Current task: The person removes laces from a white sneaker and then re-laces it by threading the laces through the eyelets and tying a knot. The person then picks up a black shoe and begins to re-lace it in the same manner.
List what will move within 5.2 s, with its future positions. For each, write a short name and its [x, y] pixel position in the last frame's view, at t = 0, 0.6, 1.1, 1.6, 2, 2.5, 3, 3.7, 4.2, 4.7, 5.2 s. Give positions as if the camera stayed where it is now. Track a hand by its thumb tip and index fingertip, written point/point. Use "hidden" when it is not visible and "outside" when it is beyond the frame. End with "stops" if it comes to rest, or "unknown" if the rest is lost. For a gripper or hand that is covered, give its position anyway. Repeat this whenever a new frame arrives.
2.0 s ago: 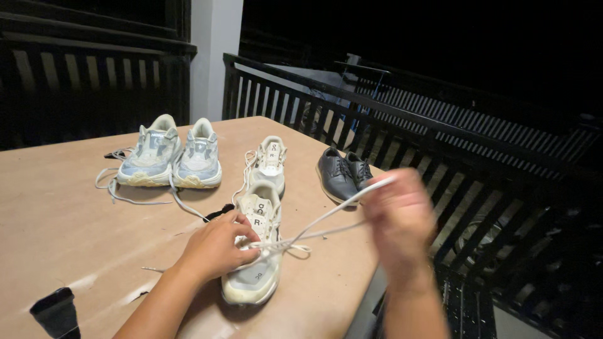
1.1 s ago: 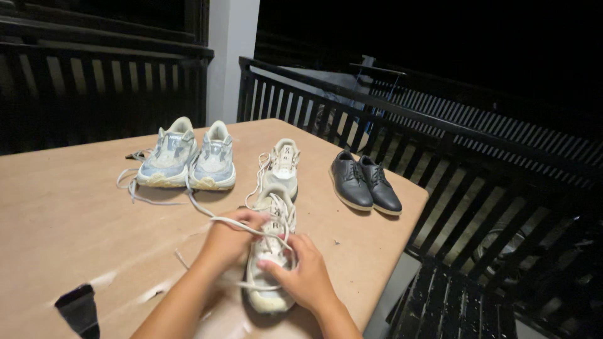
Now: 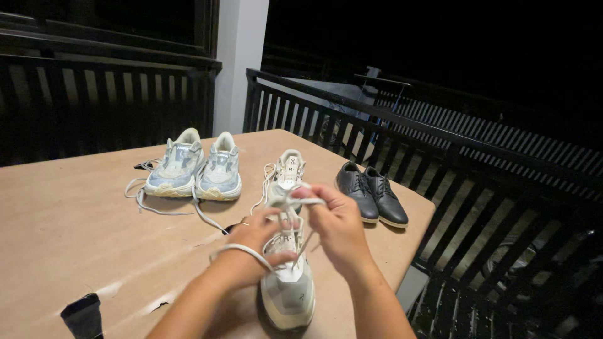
white sneaker: [286, 268] [277, 271] [280, 272] [276, 271] [274, 285] [278, 276] [277, 263] [274, 256] [267, 261] [257, 264] [257, 264]
white shoelace: [283, 231] [268, 237] [257, 257] [273, 264] [281, 253] [262, 263] [264, 270] [253, 262] [193, 254] [212, 248] [268, 233]
left hand: [292, 257]/[289, 224] [284, 220]/[290, 225] [294, 261]/[292, 237] [286, 257]/[284, 250] [289, 231]/[295, 222] [286, 251]/[292, 246] [281, 271]/[288, 252] [275, 268]/[277, 245] [229, 203]/[237, 208] [257, 208]/[273, 208] [244, 237]/[254, 250]
right hand: [304, 195]/[292, 194] [326, 266]/[288, 247] [297, 250]/[290, 245] [292, 274]/[285, 232] [283, 267]/[293, 228] [281, 262]/[279, 257] [282, 262]/[283, 253] [299, 254]/[296, 255] [295, 262]/[295, 252] [268, 223]/[259, 222] [388, 176]/[382, 180]

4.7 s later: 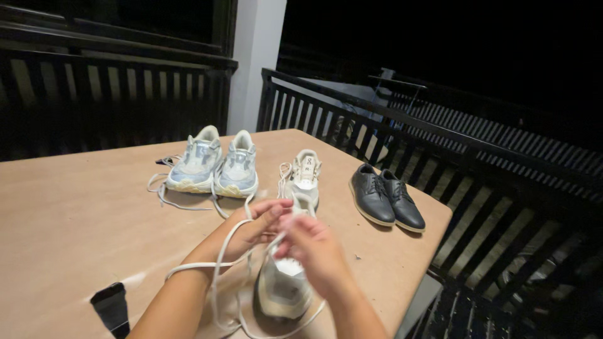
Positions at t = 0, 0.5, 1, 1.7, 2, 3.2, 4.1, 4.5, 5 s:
white sneaker: [287, 266] [287, 266] [287, 266] [287, 266] [287, 266] [287, 266] [288, 247] [296, 241] [327, 208]
white shoelace: [231, 247] [283, 233] [248, 234] [296, 184] [290, 184] [291, 208] [243, 204] [253, 219] [272, 222]
left hand: [275, 208]/[290, 209] [260, 236]/[270, 250] [228, 212]/[238, 214] [185, 225]/[188, 218] [285, 194]/[285, 173] [278, 185]/[282, 193] [258, 189]/[263, 196] [266, 201]/[266, 206] [285, 192]/[289, 199]
right hand: [286, 223]/[277, 222] [405, 180]/[399, 184] [310, 217]/[318, 179] [338, 164]/[336, 184] [300, 168]/[301, 189] [303, 213]/[288, 222] [267, 247]/[293, 212] [269, 264]/[291, 212] [303, 256]/[328, 210]

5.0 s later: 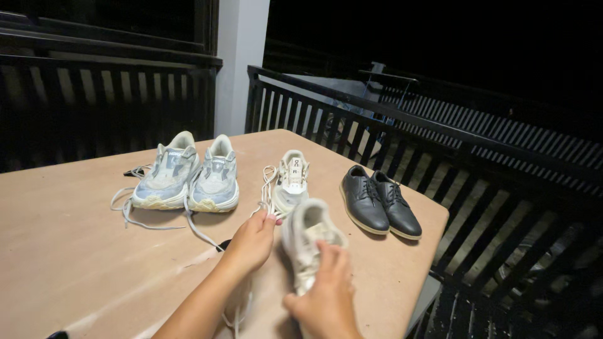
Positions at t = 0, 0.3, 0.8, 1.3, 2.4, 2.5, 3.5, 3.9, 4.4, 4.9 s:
white sneaker: [313, 256] [345, 215] [345, 208] [343, 202] [336, 205] [336, 205] [331, 198] [309, 190] [316, 194] [317, 196]
white shoelace: [254, 250] [294, 254] [315, 252] [318, 191] [307, 220] [307, 218] [306, 198] [289, 193] [294, 206] [294, 206]
white sneaker: [291, 182] [291, 182] [291, 182] [291, 182] [274, 193] [269, 189] stops
left hand: [270, 214]/[276, 220] [304, 218]/[309, 223] [324, 220]/[331, 227] [326, 188]/[327, 190] [307, 203]/[301, 195] [303, 205]/[297, 188] [310, 218]/[304, 205] [294, 215]/[286, 208] [309, 217]/[298, 210] [303, 218]/[296, 206]
right hand: [290, 296]/[321, 237] [327, 234]/[353, 199] [330, 225]/[352, 202] [331, 224]/[346, 212] [321, 232]/[344, 212] [320, 233]/[343, 213] [311, 231]/[338, 206] [295, 219]/[314, 200] [303, 220]/[324, 207] [308, 220]/[327, 207]

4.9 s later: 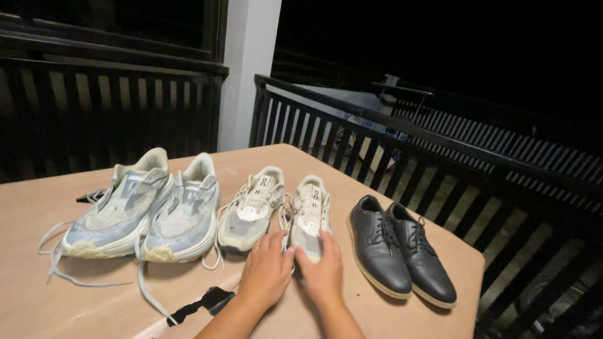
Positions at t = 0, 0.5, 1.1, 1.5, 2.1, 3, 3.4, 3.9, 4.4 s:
black leather shoe: [379, 247] [374, 244] [358, 284] outside outside outside outside outside outside
black shoelace: [384, 232] hidden hidden hidden outside outside outside outside outside
left hand: [292, 249]/[283, 232] [310, 303]/[313, 291] [267, 301]/[275, 293] [213, 308]/[222, 291] outside outside outside outside/[196, 333] [197, 336]/[200, 324]
right hand: [299, 248]/[323, 231] [358, 235]/[376, 202] [349, 220]/[361, 219] [206, 322]/[222, 306] outside/[266, 325] outside outside outside [224, 327]/[209, 333]

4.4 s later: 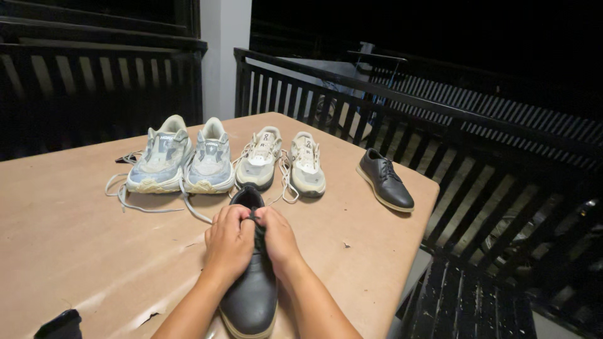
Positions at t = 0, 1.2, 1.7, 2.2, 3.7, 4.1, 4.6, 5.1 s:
black leather shoe: [251, 262] [245, 252] [245, 251] [245, 249] [242, 248] [242, 252] [245, 249] [244, 243]
black shoelace: [257, 226] [255, 229] [251, 225] [250, 221] [249, 225] [251, 220] [258, 222] [231, 221]
left hand: [247, 219]/[246, 216] [249, 238]/[244, 210] [247, 213]/[248, 210] [243, 205]/[244, 204] [246, 222]/[251, 207] [245, 226]/[248, 190] [249, 220]/[249, 211] [193, 183]/[195, 184]
right hand: [262, 214]/[253, 218] [237, 251]/[260, 204] [264, 218]/[263, 213] [261, 208]/[266, 208] [256, 221]/[278, 188] [259, 230]/[258, 196] [268, 231]/[265, 208] [254, 224]/[269, 206]

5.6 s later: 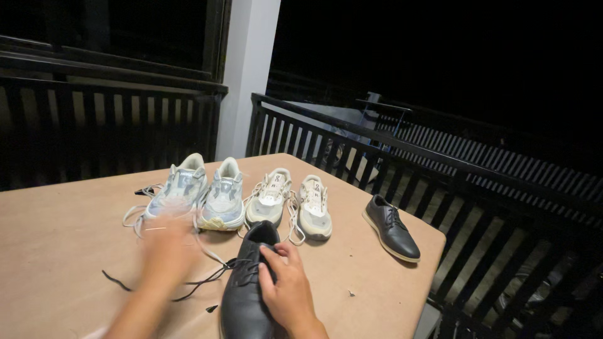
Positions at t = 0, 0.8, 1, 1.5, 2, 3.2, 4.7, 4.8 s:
black leather shoe: [251, 284] [254, 288] [254, 286] [259, 289] [254, 286] [256, 287] [257, 296] [258, 295]
black shoelace: [221, 270] [273, 266] [280, 268] [267, 273] [233, 266] [265, 276] [271, 278] [272, 276]
left hand: [194, 239]/[190, 226] [256, 262]/[246, 252] [257, 264]/[247, 252] [259, 270]/[260, 256] [184, 230]/[188, 233] [243, 282]/[258, 246] [261, 272]/[256, 265] [255, 265]/[249, 263]
right hand: [261, 267]/[264, 248] [324, 253]/[318, 268] [372, 254]/[360, 268] [280, 279]/[285, 237] [267, 279]/[273, 252] [278, 264]/[278, 270] [287, 281]/[269, 255] [292, 282]/[274, 256]

